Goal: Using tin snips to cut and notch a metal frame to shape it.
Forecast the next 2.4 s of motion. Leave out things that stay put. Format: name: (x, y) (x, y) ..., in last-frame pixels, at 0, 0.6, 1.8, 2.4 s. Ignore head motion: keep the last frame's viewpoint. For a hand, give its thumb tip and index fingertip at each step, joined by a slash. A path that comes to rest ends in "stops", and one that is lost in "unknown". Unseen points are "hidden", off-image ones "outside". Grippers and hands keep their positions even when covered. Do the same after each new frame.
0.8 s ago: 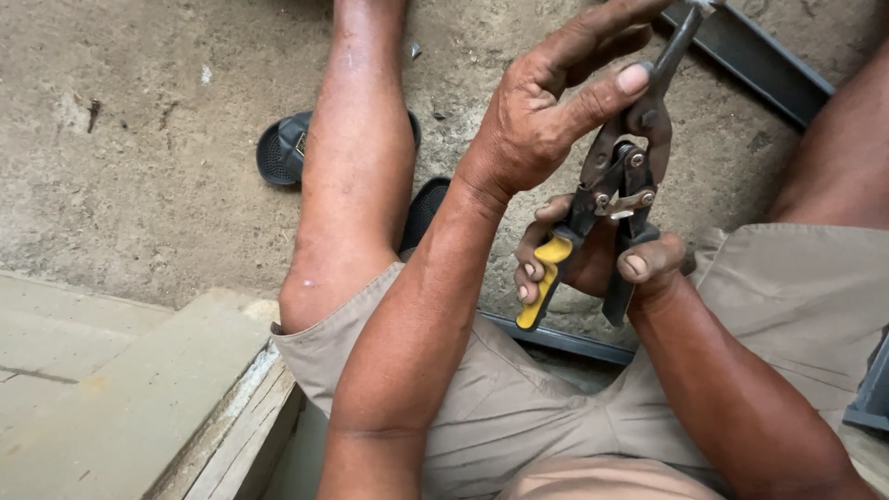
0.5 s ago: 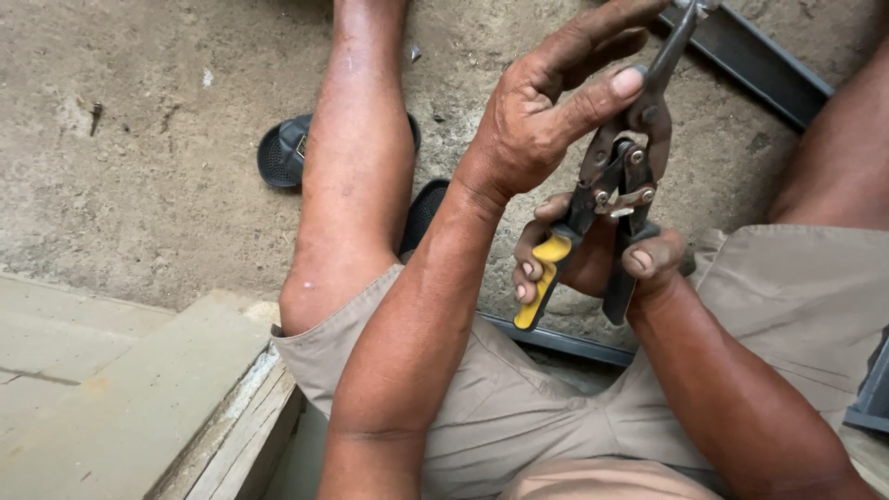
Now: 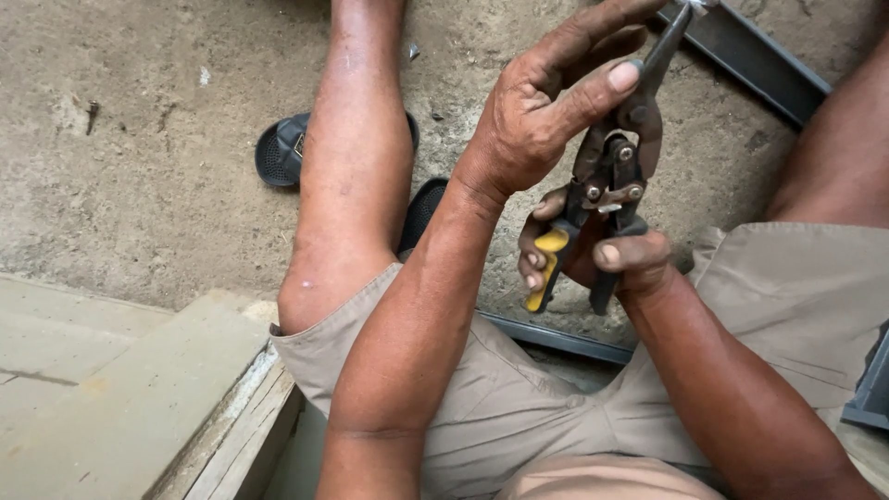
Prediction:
tin snips with yellow and black handles: (613, 167) (662, 111) (797, 105) (807, 89)
gray galvanized metal frame piece: (696, 7) (685, 1) outside outside
left hand: (627, 85)/(643, 13) (627, 86)/(642, 8) (615, 113)/(558, 23) (626, 110)/(557, 17)
right hand: (609, 263)/(543, 212) (611, 175)/(638, 150) (772, 241)/(803, 145) (805, 243)/(820, 138)

